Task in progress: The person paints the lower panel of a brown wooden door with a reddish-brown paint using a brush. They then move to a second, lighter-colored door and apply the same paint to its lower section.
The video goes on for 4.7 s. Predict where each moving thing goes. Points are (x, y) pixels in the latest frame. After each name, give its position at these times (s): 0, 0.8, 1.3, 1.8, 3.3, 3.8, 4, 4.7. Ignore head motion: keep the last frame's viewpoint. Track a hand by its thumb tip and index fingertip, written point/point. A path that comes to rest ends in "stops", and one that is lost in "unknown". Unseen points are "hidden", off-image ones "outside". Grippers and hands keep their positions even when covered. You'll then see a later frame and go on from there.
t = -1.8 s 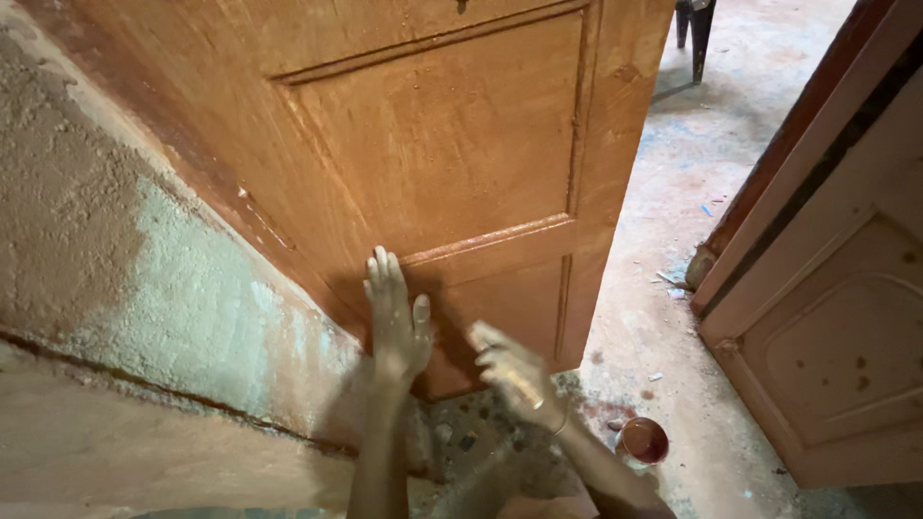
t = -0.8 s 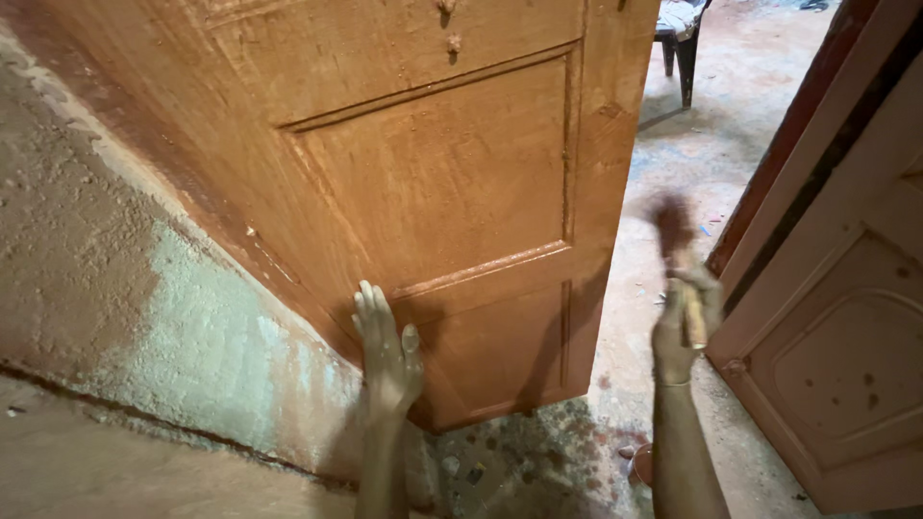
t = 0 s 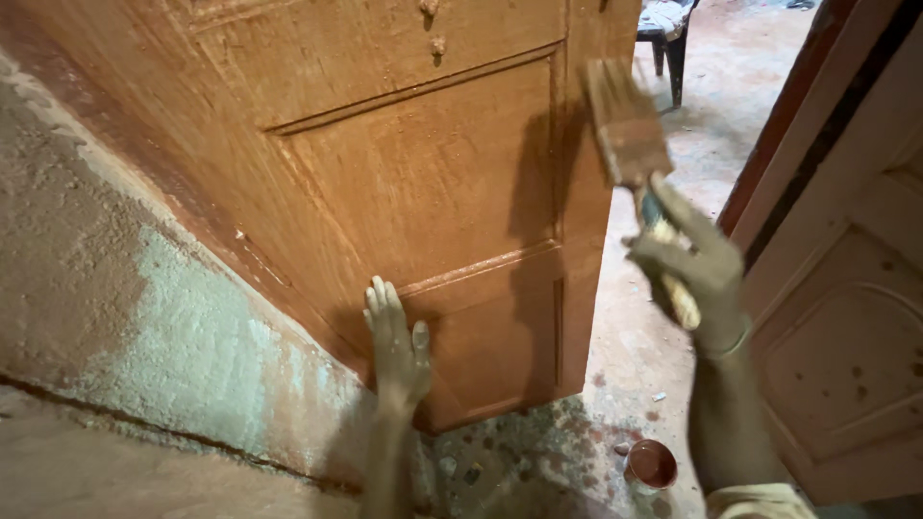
wide paintbrush with wooden handle: (645, 190) (636, 267) (606, 365) (714, 240) (637, 293) (457, 358) (480, 307) (473, 272)
left hand: (423, 320)/(388, 284) (436, 327)/(401, 291) (431, 327)/(399, 290) (418, 328)/(384, 292) (414, 335)/(378, 298) (401, 341)/(363, 304) (391, 341)/(352, 306) (408, 329)/(372, 292)
right hand: (612, 269)/(617, 258) (629, 316)/(625, 306) (617, 369)/(609, 365) (695, 281)/(706, 264) (629, 316)/(625, 308) (483, 367)/(480, 352) (510, 335)/(500, 325) (527, 287)/(517, 287)

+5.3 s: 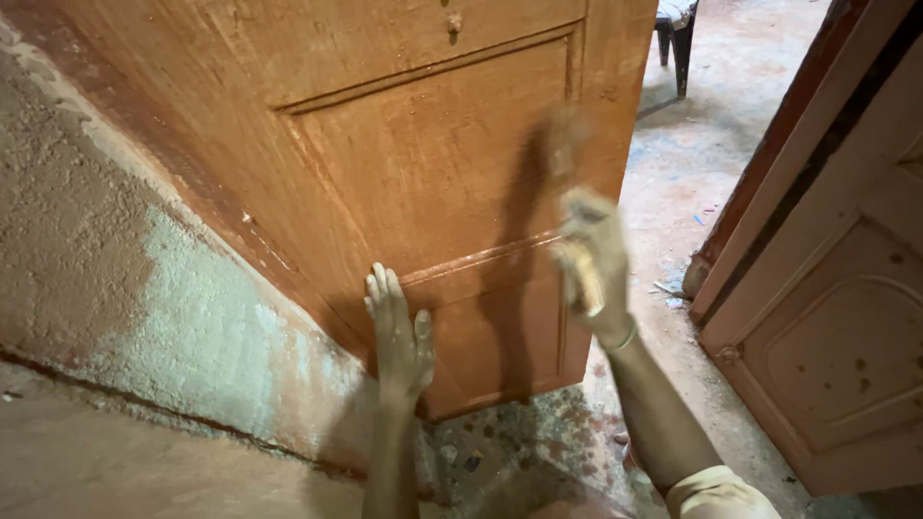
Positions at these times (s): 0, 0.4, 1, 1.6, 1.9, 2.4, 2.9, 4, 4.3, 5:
wide paintbrush with wooden handle: (573, 205) (582, 176) (542, 264) (477, 356) (426, 238) (446, 381) (414, 256) (608, 298) (453, 382) (523, 331)
left hand: (424, 310)/(388, 272) (411, 316)/(372, 279) (424, 317)/(390, 281) (403, 316)/(364, 282) (393, 325)/(353, 294) (386, 329)/(347, 297) (379, 335)/(340, 305) (400, 335)/(365, 304) (407, 332)/(374, 299) (411, 329)/(376, 296)
right hand: (564, 240)/(569, 236) (563, 258)/(575, 243) (554, 290)/(547, 284) (486, 361)/(476, 353) (453, 293)/(438, 288) (458, 379)/(443, 376) (423, 326)/(408, 308) (601, 317)/(599, 311) (477, 396)/(474, 384) (539, 356)/(528, 355)

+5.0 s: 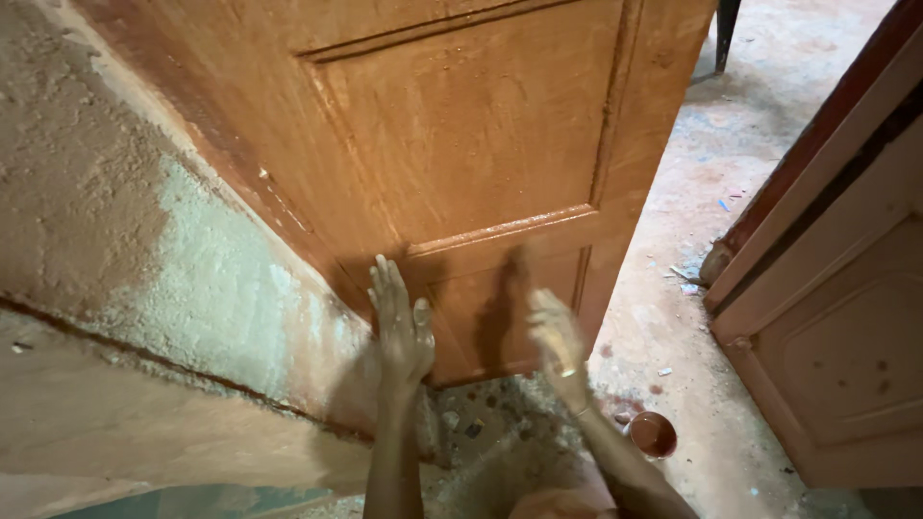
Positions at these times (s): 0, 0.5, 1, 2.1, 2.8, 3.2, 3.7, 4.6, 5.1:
wide paintbrush with wooden handle: (537, 308) (650, 309) (503, 335) (482, 358) (459, 378) (453, 277) (453, 368) (420, 358) (357, 233)
left hand: (424, 299)/(390, 263) (427, 304)/(397, 268) (427, 302)/(396, 267) (417, 314)/(385, 279) (412, 320)/(380, 288) (408, 318)/(374, 286) (402, 317)/(368, 285) unknown
right hand: (551, 335)/(540, 332) (637, 321)/(630, 314) (532, 351)/(520, 351) (491, 372)/(478, 364) (468, 378)/(457, 376) (459, 340)/(462, 329) (453, 367)/(455, 361) (430, 362)/(407, 365) (378, 275)/(373, 261)

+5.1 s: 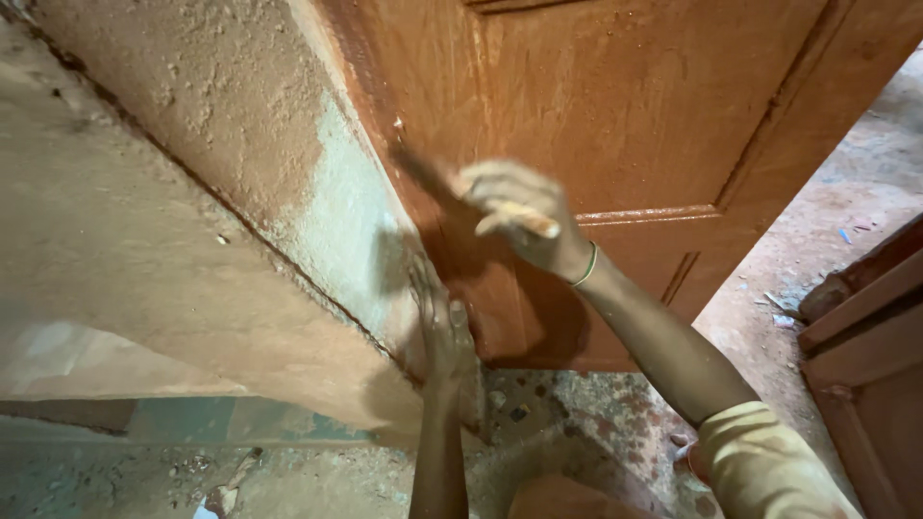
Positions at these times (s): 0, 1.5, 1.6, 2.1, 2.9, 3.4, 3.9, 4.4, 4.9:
wide paintbrush with wooden handle: (464, 196) (463, 256) (448, 230) (475, 242) (502, 244) (528, 213) (507, 193) (502, 297) (481, 240)
right hand: (478, 241)/(474, 227) (457, 274)/(442, 254) (456, 267)/(443, 248) (476, 260)/(471, 229) (503, 274)/(496, 257) (537, 264)/(529, 233) (535, 265)/(510, 257) (515, 301)/(494, 296) (508, 276)/(493, 275)

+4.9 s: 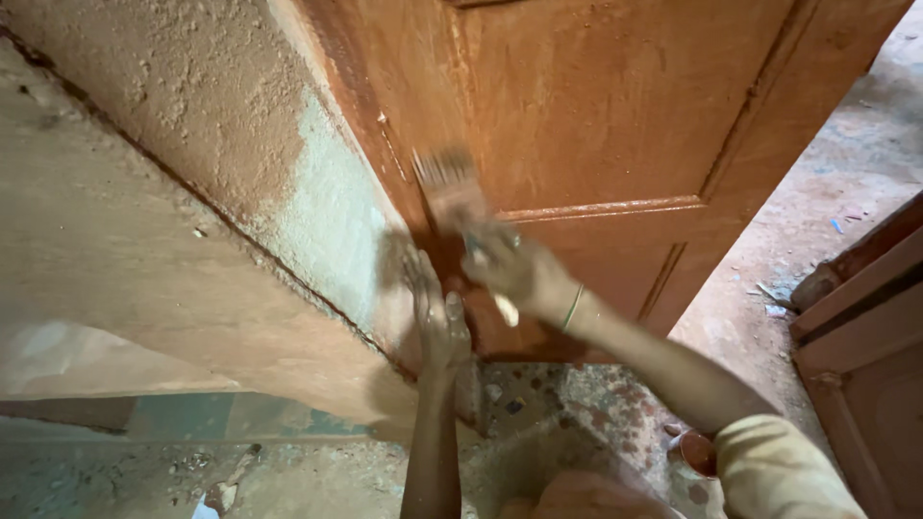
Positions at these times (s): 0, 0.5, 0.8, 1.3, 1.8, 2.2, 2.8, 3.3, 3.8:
wide paintbrush with wooden handle: (470, 234) (508, 260) (537, 158) (568, 304) (780, 286) (599, 290) (788, 314) (599, 310) (673, 323)
left hand: (452, 293)/(419, 250) (460, 290)/(427, 247) (465, 285)/(432, 243) (480, 280)/(453, 239) (494, 272)/(469, 233) (509, 283)/(483, 238) (505, 287)/(480, 243) (522, 289)/(498, 247) (531, 290)/(507, 249)
right hand: (498, 269)/(482, 269) (523, 285)/(502, 281) (539, 226)/(526, 217) (576, 312)/(565, 306) (771, 294)/(784, 283) (609, 317)/(614, 298) (745, 331)/(746, 323) (621, 339)/(612, 335) (665, 338)/(659, 334)

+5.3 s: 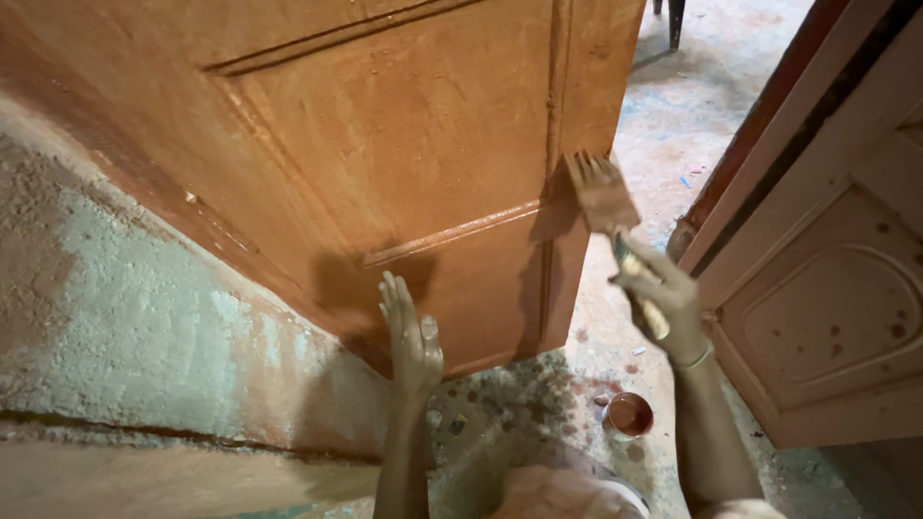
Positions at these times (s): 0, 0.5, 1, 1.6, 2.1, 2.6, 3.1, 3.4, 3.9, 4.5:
wide paintbrush with wooden handle: (620, 242) (591, 262) (533, 314) (482, 257) (453, 350) (416, 348) (433, 299) (451, 308) (540, 308) (589, 268)
left hand: (429, 315)/(399, 279) (426, 316)/(395, 281) (419, 321)/(388, 285) (409, 326)/(378, 294) (393, 335)/(358, 306) (388, 338)/(353, 306) (389, 338)/(354, 310) (397, 335)/(364, 307) (419, 325)/(391, 295) (423, 319)/(393, 285)
right hand: (615, 293)/(611, 289) (593, 304)/(582, 297) (548, 335)/(534, 325) (490, 328)/(489, 325) (471, 362)/(457, 361) (432, 372)/(423, 365) (440, 349)/(437, 342) (453, 356)/(459, 347) (551, 338)/(546, 330) (588, 291)/(596, 272)

